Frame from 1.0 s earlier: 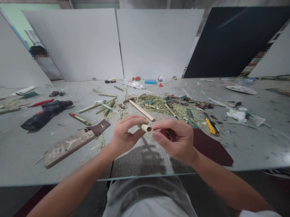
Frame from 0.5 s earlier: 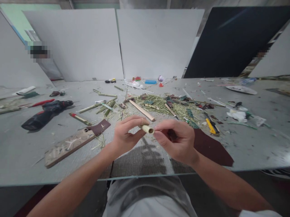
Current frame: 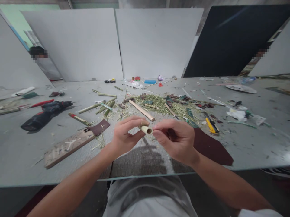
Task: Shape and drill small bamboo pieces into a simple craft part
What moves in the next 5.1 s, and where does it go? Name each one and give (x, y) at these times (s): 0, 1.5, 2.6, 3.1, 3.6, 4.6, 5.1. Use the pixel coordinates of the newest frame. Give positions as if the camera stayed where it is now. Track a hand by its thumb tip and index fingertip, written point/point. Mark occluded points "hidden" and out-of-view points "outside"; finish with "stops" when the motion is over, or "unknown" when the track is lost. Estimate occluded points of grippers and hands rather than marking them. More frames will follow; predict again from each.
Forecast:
right hand: (152, 132)/(154, 133) (150, 140)/(153, 140) (152, 140)/(153, 143) (153, 141)/(155, 142) (153, 143)/(158, 145) (152, 141)/(156, 138) (152, 139)/(155, 140)

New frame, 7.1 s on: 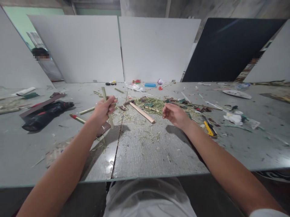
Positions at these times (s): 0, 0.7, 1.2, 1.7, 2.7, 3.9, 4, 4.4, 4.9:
pale green bamboo tube: (108, 108) (138, 119) (140, 122) (133, 127) (138, 133) (135, 127) stops
thin red string: hidden (150, 122) hidden hidden hidden (146, 128) (147, 128) (148, 127) (148, 125)
left hand: (115, 96)/(114, 100) (147, 119)/(147, 123) (147, 125)/(146, 129) (137, 135)/(133, 139) (155, 127)/(150, 133) (148, 118)/(145, 123) (149, 119)/(145, 124) (149, 120)/(145, 126) (148, 119)/(143, 126)
right hand: (165, 105)/(165, 110) (148, 114)/(148, 122) (162, 107)/(164, 109) (177, 100)/(180, 102) (166, 111)/(163, 109) (147, 121)/(146, 119) (147, 122)/(145, 121) (147, 124)/(146, 124) (149, 124)/(147, 128)

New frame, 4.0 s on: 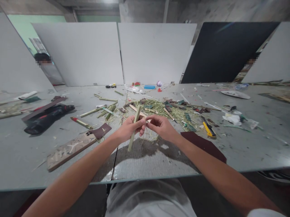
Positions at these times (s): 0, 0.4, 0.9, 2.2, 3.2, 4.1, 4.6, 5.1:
thin red string: (145, 130) (147, 129) (147, 127) (150, 125) (154, 117) (145, 124) (147, 127) (150, 129)
left hand: (147, 120)/(144, 126) (147, 121)/(143, 128) (147, 120)/(142, 128) (149, 125)/(144, 131) (146, 118)/(149, 121) (146, 117)/(144, 122) (146, 116)/(144, 123) (154, 125)/(150, 128)
right hand: (146, 123)/(144, 122) (146, 125)/(145, 126) (147, 125)/(146, 129) (156, 114)/(155, 110) (165, 109)/(166, 111) (145, 123)/(144, 124) (143, 124)/(143, 127) (151, 118)/(151, 121)

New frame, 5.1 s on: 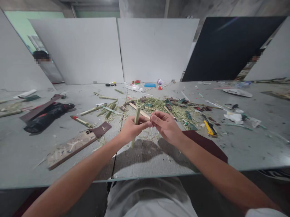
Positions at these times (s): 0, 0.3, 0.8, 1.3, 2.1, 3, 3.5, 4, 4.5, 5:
pale green bamboo tube: (135, 125) (137, 125) (137, 125) (134, 121) (110, 107) (135, 119) (137, 120) (130, 115) (132, 117) (136, 123)
thin red string: (150, 128) (151, 129) (152, 129) (149, 132) (135, 114) (150, 120) (147, 121) (143, 122) (143, 128) (152, 125)
left hand: (154, 124)/(150, 126) (154, 126)/(150, 128) (155, 127)/(152, 130) (149, 120)/(151, 120) (120, 95)/(119, 100) (147, 118)/(148, 122) (149, 120)/(151, 124) (142, 113)/(140, 118) (142, 112)/(142, 113) (152, 121)/(150, 127)
right hand: (152, 116)/(151, 120) (152, 115)/(152, 119) (153, 114)/(154, 119) (149, 120)/(150, 126) (148, 128)/(149, 131) (151, 114)/(154, 126) (149, 117)/(154, 127) (142, 130)/(143, 135) (145, 131)/(142, 135) (153, 115)/(150, 118)

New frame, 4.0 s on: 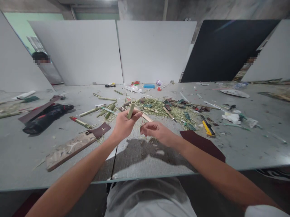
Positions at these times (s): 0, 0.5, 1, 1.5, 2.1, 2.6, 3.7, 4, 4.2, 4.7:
pale green bamboo tube: (130, 116) (131, 118) (135, 124) (128, 118) (137, 120) (134, 120) (135, 121) stops
thin red string: (142, 123) (142, 129) (151, 126) (147, 116) (151, 124) stops
left hand: (141, 114)/(140, 119) (141, 113)/(141, 114) (151, 122)/(149, 128) (139, 111)/(139, 116) (151, 122)/(145, 110) (149, 121)/(144, 110) (149, 123)/(146, 111) stops
right hand: (142, 131)/(142, 136) (144, 131)/(141, 136) (152, 115)/(149, 119) (154, 113)/(150, 115) (156, 112)/(152, 114) (157, 111)/(153, 113) (155, 112)/(151, 115) stops

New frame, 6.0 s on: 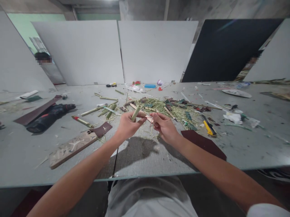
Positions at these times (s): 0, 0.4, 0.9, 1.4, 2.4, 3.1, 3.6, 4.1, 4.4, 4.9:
pale green bamboo tube: (134, 117) (137, 119) (136, 117) (144, 125) (142, 121) (139, 120) (138, 118) (144, 124) (145, 125) (146, 126)
thin red string: (151, 125) (152, 125) (151, 127) (153, 129) (158, 134) (150, 121) (149, 121) (154, 117) stops
left hand: (146, 119)/(146, 118) (146, 119)/(144, 124) (142, 116)/(141, 122) (144, 124)/(149, 124) (143, 121)/(146, 121) (147, 119)/(140, 126) (146, 116)/(140, 124) (147, 118)/(148, 124) (149, 120)/(149, 125) (149, 121)/(152, 127)
right hand: (153, 113)/(149, 116) (152, 114)/(149, 117) (155, 113)/(157, 127) (148, 116)/(154, 131) (149, 119)/(149, 123) (149, 121)/(148, 122) (151, 120)/(151, 122) (159, 118)/(160, 121) stops

